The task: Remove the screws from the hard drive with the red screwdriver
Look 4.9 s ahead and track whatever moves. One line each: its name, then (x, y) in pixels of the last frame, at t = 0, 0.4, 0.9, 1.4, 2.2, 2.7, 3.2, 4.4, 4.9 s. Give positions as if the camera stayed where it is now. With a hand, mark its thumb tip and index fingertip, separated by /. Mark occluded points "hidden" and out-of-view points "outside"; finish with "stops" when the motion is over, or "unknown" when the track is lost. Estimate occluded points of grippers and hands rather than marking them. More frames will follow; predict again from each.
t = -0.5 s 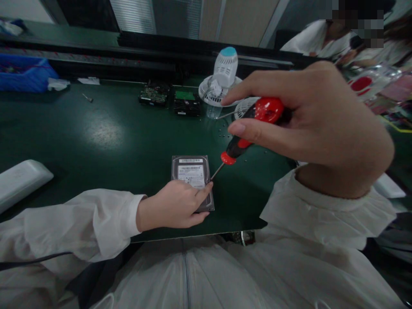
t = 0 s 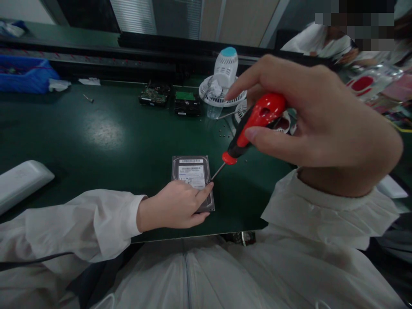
red and black screwdriver: (241, 142) (241, 142) (238, 140) (239, 141) (239, 143) (237, 147) (234, 142) (233, 145) (234, 145)
right hand: (242, 129)/(225, 101) (241, 134)/(228, 111) (240, 130)/(229, 113) (232, 121)/(230, 106) (231, 125)/(231, 111) (228, 131)/(237, 118) (228, 116)/(233, 114) (216, 115)/(236, 117) (217, 119)/(223, 108)

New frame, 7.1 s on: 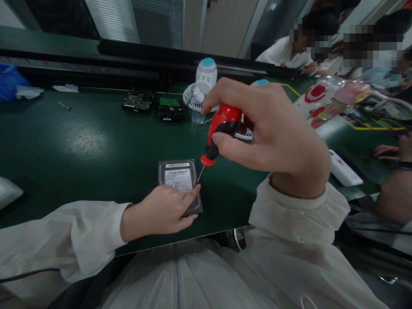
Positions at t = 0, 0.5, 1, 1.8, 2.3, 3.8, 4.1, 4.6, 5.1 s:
right hand: (209, 138)/(203, 121) (208, 133)/(200, 113) (204, 129)/(208, 117) (214, 130)/(207, 116) (219, 136)/(205, 114) (221, 140)/(211, 115) (210, 129)/(222, 121) (212, 133)/(206, 118) (219, 137)/(195, 108)

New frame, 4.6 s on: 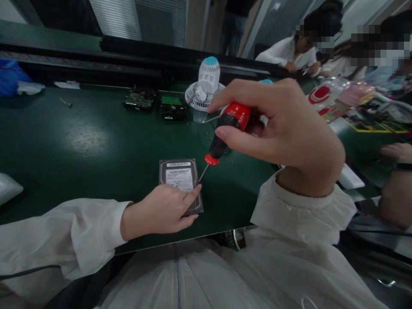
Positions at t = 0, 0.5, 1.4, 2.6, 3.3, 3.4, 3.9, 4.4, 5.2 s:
red and black screwdriver: (219, 145) (218, 144) (216, 149) (210, 150) (217, 154) (215, 151) (216, 151) (218, 147) (217, 152)
right hand: (216, 133)/(209, 118) (223, 137)/(199, 107) (213, 138)/(196, 106) (214, 136)/(193, 129) (208, 129)/(195, 124) (215, 131)/(194, 120) (215, 125)/(192, 108) (218, 134)/(192, 119) (209, 134)/(190, 116)

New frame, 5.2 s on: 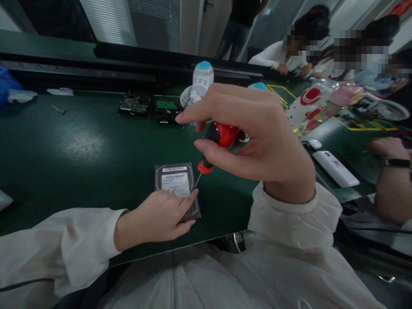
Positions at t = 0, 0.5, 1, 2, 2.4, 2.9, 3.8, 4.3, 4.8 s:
red and black screwdriver: (209, 159) (206, 154) (207, 159) (213, 158) (213, 156) (210, 154) (210, 156) (213, 150) (216, 153)
right hand: (200, 140)/(180, 123) (207, 144)/(182, 127) (201, 145)/(187, 134) (196, 138)/(196, 127) (193, 136)/(192, 119) (199, 133)/(190, 119) (201, 131)/(189, 125) (203, 144)/(193, 141) (215, 144)/(196, 135)

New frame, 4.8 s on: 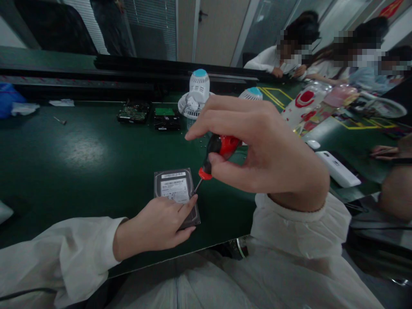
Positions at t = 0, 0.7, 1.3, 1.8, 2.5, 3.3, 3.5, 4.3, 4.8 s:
red and black screwdriver: (210, 160) (208, 160) (206, 165) (205, 166) (200, 163) (205, 162) stops
right hand: (210, 151)/(191, 143) (203, 143)/(193, 137) (197, 154)/(191, 141) (194, 153)/(185, 142) (188, 156)/(181, 145) (191, 153)/(186, 140) (200, 151)/(186, 143) (203, 151)/(189, 138) (205, 157)/(190, 130)

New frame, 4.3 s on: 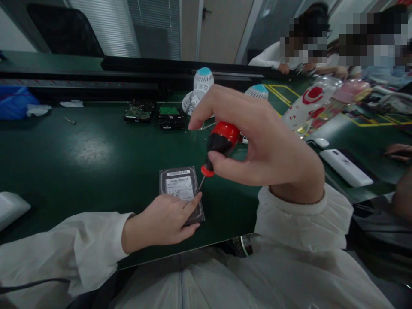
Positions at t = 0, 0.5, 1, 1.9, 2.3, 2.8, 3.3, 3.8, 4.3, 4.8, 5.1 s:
red and black screwdriver: (212, 158) (212, 157) (210, 157) (211, 160) (210, 161) (207, 158) (212, 159) (217, 153) (225, 159) (214, 177) (216, 179)
right hand: (208, 149)/(194, 136) (210, 154)/(196, 128) (199, 149)/(194, 132) (198, 150)/(197, 136) (196, 150)/(199, 144) (200, 146)/(190, 138) (205, 153)/(191, 140) (217, 140)/(212, 140) (227, 166)/(226, 165) (211, 192)/(212, 185) (221, 159)/(221, 159)

